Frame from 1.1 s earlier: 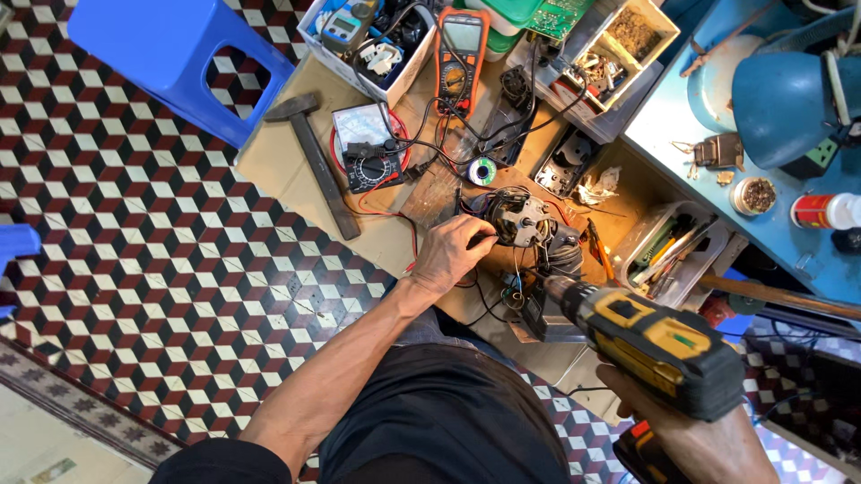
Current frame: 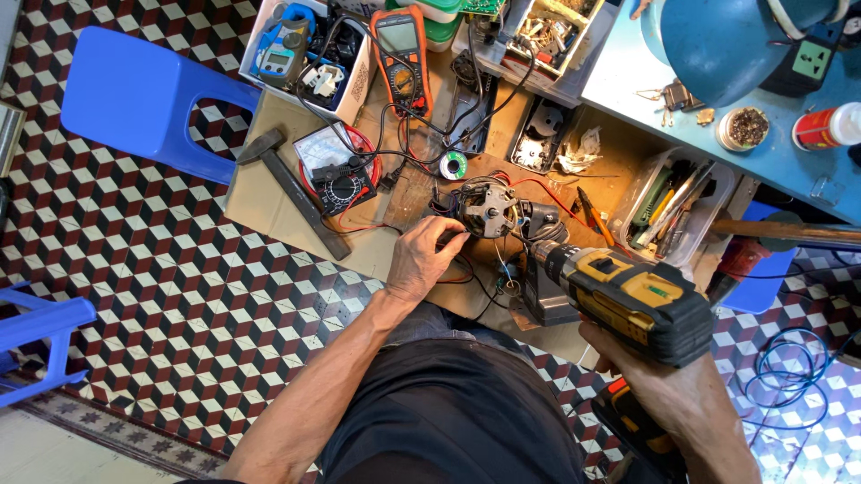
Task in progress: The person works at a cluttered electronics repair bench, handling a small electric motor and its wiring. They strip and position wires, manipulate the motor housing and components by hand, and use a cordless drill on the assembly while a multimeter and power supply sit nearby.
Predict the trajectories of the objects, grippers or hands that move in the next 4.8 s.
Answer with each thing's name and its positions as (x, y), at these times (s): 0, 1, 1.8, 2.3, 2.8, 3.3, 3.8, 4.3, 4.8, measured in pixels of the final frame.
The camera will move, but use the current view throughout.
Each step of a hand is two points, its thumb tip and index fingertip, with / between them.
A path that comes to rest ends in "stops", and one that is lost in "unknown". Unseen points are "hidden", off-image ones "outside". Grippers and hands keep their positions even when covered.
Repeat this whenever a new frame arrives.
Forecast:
yellow and black cordless drill: (630, 307) (618, 295) (583, 266) (574, 257) (585, 255) (587, 260) (588, 261) (590, 263) (802, 467)
small electric motor with wires: (487, 210) (487, 210) (499, 214) (500, 212) (506, 213) (505, 213) (504, 211) (504, 209) (488, 219)
left hand: (465, 237)/(458, 229) (464, 240)/(456, 231) (499, 251)/(496, 173) (501, 243)/(498, 174) (502, 245)/(499, 174) (501, 244)/(498, 173) (502, 244)/(499, 172) (501, 241)/(498, 169) (463, 250)/(447, 219)
right hand: (578, 325)/(591, 313) (572, 317)/(583, 314) (569, 296)/(585, 269) (579, 291)/(604, 278) (582, 295)/(614, 294) (576, 297)/(606, 286) (579, 299)/(607, 286) (578, 301)/(594, 273) (735, 441)/(753, 418)

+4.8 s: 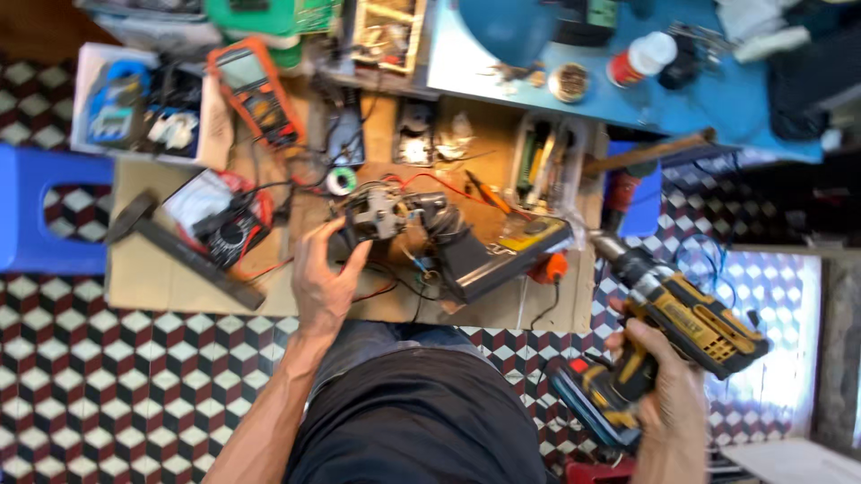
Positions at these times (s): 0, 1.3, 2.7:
yellow and black cordless drill: (673, 325) (565, 293) (565, 293)
small electric motor with wires: (378, 212) (377, 210) (386, 233)
left hand: (365, 248)/(339, 224) (360, 245)/(358, 237) (377, 167)/(375, 160)
right hand: (634, 329)/(643, 306) (411, 258)/(415, 243) (405, 209)/(407, 207)

